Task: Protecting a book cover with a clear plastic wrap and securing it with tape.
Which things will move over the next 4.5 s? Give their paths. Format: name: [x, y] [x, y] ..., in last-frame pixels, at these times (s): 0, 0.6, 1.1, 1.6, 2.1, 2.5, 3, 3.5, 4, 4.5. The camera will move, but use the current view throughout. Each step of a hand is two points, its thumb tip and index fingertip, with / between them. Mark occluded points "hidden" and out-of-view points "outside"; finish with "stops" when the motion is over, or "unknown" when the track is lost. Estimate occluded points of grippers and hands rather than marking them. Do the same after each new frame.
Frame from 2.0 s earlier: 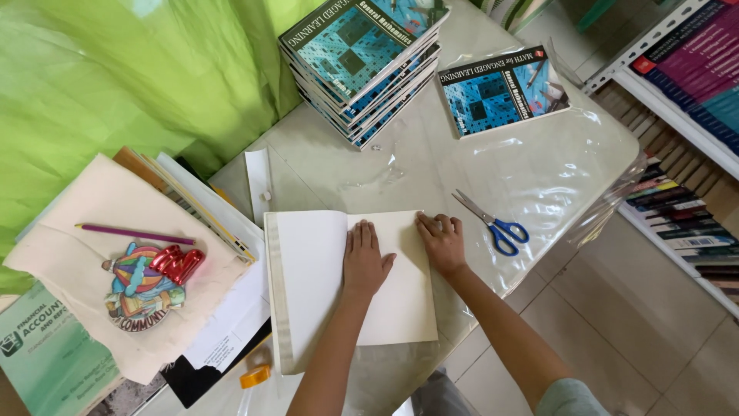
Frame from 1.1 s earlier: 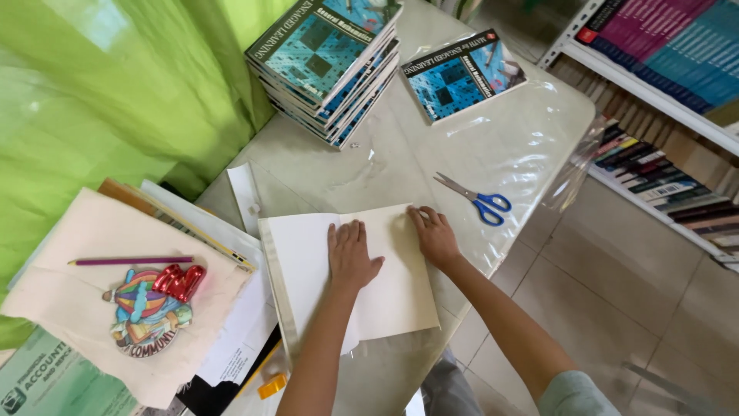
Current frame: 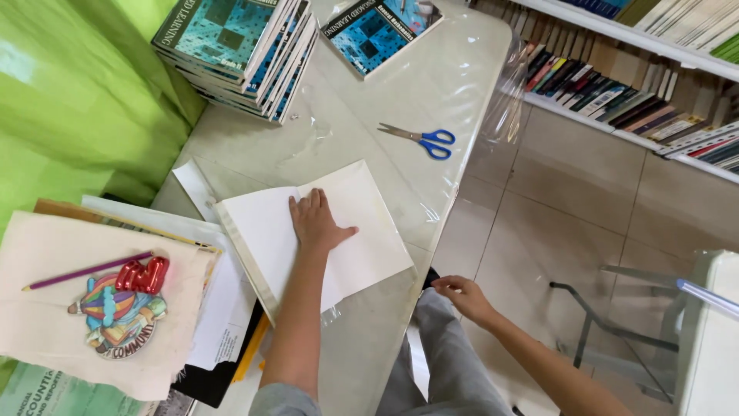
small piece of clear tape: hidden hidden [418, 301] [432, 292] [431, 285] [450, 249] [358, 160] [337, 164] [323, 176] [322, 179]
left hand: [355, 233]/[316, 189] [356, 236]/[317, 191] [356, 235]/[317, 191] [356, 235]/[317, 191] [357, 235]/[317, 191] [357, 235]/[318, 192] [353, 234]/[315, 193] [342, 226]/[311, 193] [330, 185]/[317, 182] [336, 186]/[319, 187]
right hand: [440, 285]/[435, 282] [433, 295]/[429, 291] [423, 303]/[422, 298] [431, 296]/[434, 290] [435, 282]/[450, 279] [452, 249]/[460, 241] [359, 161]/[358, 146] [341, 156]/[333, 151] [334, 179]/[327, 161] [326, 181]/[331, 156]

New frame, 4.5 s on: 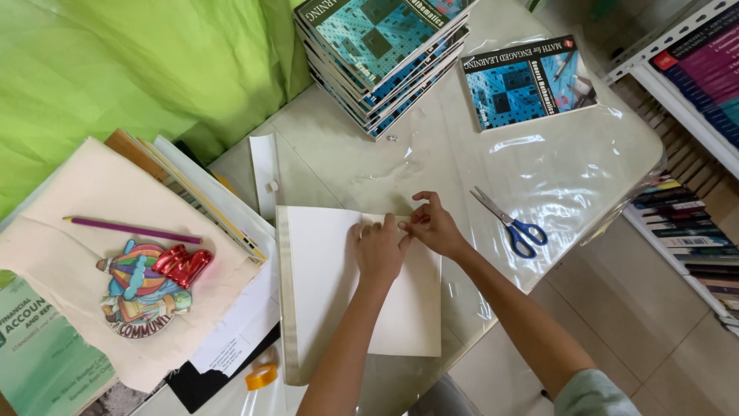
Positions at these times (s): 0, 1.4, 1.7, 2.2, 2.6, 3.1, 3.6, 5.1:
small piece of clear tape: [398, 221] [404, 221] [408, 221] [413, 218] [406, 224] [407, 222] [407, 228] hidden
left hand: [409, 236]/[391, 227] [384, 225]/[390, 231] [391, 224]/[394, 231] [396, 228]/[398, 236] [382, 226]/[384, 227] [386, 227]/[380, 229] [386, 240]/[390, 238] [334, 319]/[274, 271]
right hand: [401, 225]/[417, 200] [407, 227]/[421, 205] [411, 224]/[421, 204] [411, 224]/[423, 204] [410, 229]/[437, 209] [419, 231]/[438, 217] [427, 250]/[415, 232] [439, 329]/[451, 312]

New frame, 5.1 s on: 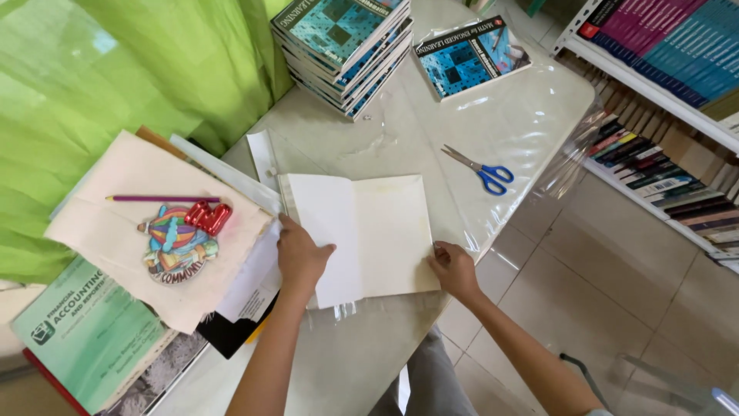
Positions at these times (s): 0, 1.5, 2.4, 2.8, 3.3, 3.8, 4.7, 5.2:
math textbook with clear plastic cover: [358, 239] [386, 223] [386, 206] [374, 182] [408, 208] [408, 212] [420, 213] [412, 217]
left hand: [333, 247]/[278, 214] [412, 227]/[407, 217] [402, 216]/[393, 198] [404, 190]/[402, 170] [443, 198]/[406, 193] [433, 203]/[397, 200] [362, 226]/[364, 216] [354, 236]/[356, 227]
right hand: [429, 258]/[437, 244] [432, 216]/[427, 218] [428, 180]/[421, 178] [413, 203]/[425, 192] [432, 215]/[428, 217] [428, 220]/[421, 211] [477, 201]/[469, 184] [460, 197]/[474, 171]

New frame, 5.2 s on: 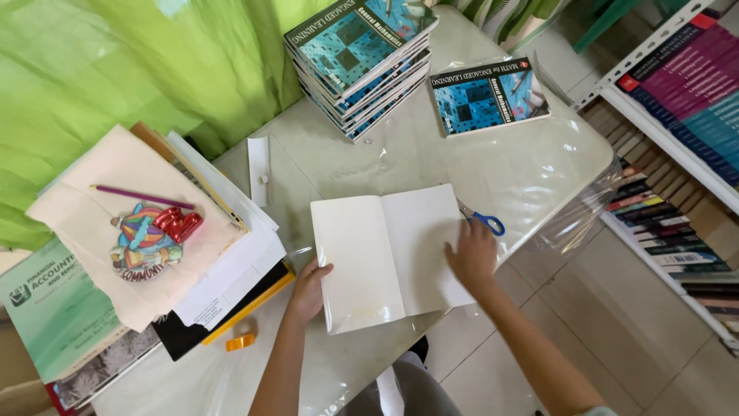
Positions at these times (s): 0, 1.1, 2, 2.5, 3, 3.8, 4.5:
left hand: [332, 265]/[337, 254] [320, 246]/[308, 223] [326, 241]/[316, 220] [328, 242]/[310, 214] [327, 247]/[310, 217] [326, 251]/[307, 216] [324, 245]/[304, 212]
right hand: [447, 246]/[466, 222] [343, 241]/[330, 228] [319, 218]/[297, 205] [307, 209]/[303, 203] [317, 203]/[314, 205] [323, 213]/[318, 212] [328, 216]/[315, 211]

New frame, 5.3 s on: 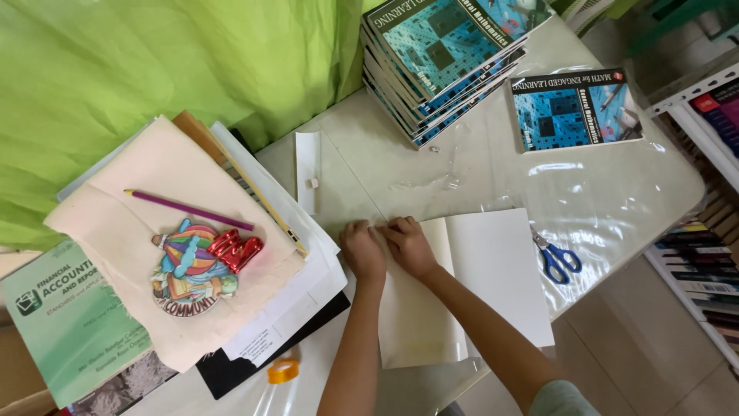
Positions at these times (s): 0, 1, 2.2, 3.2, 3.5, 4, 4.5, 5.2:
left hand: [369, 229]/[368, 223] [370, 229]/[368, 224] [371, 237]/[371, 237] [370, 245]/[368, 239] [366, 247]/[363, 236] [366, 257]/[367, 243] [368, 258]/[369, 237] [365, 257]/[364, 243]
right hand: [387, 238]/[379, 228] [438, 236]/[421, 204] [443, 242]/[433, 222] [428, 244]/[421, 225] [422, 246]/[399, 225] [411, 235]/[371, 224] [411, 240]/[374, 224] [411, 240]/[373, 230]

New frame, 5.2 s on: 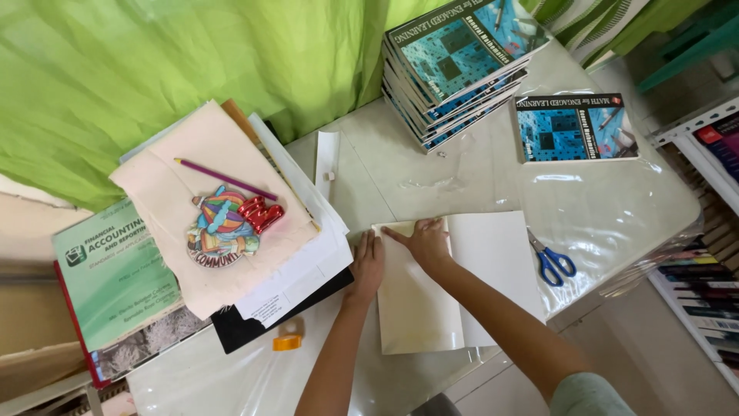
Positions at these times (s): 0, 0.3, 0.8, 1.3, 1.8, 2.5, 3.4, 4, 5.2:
left hand: [376, 250]/[375, 237] [377, 250]/[376, 240] [379, 251]/[378, 238] [375, 251]/[376, 232] [375, 272]/[374, 266] [383, 257]/[386, 231] [395, 265]/[389, 259] [383, 275]/[387, 258] [376, 265]/[386, 251]
right hand: [419, 237]/[385, 225] [417, 236]/[385, 219] [423, 239]/[381, 221] [424, 239]/[383, 228] [420, 239]/[382, 227] [419, 253]/[395, 233] [445, 260]/[433, 235] [450, 265]/[437, 241] [386, 267]/[393, 260]

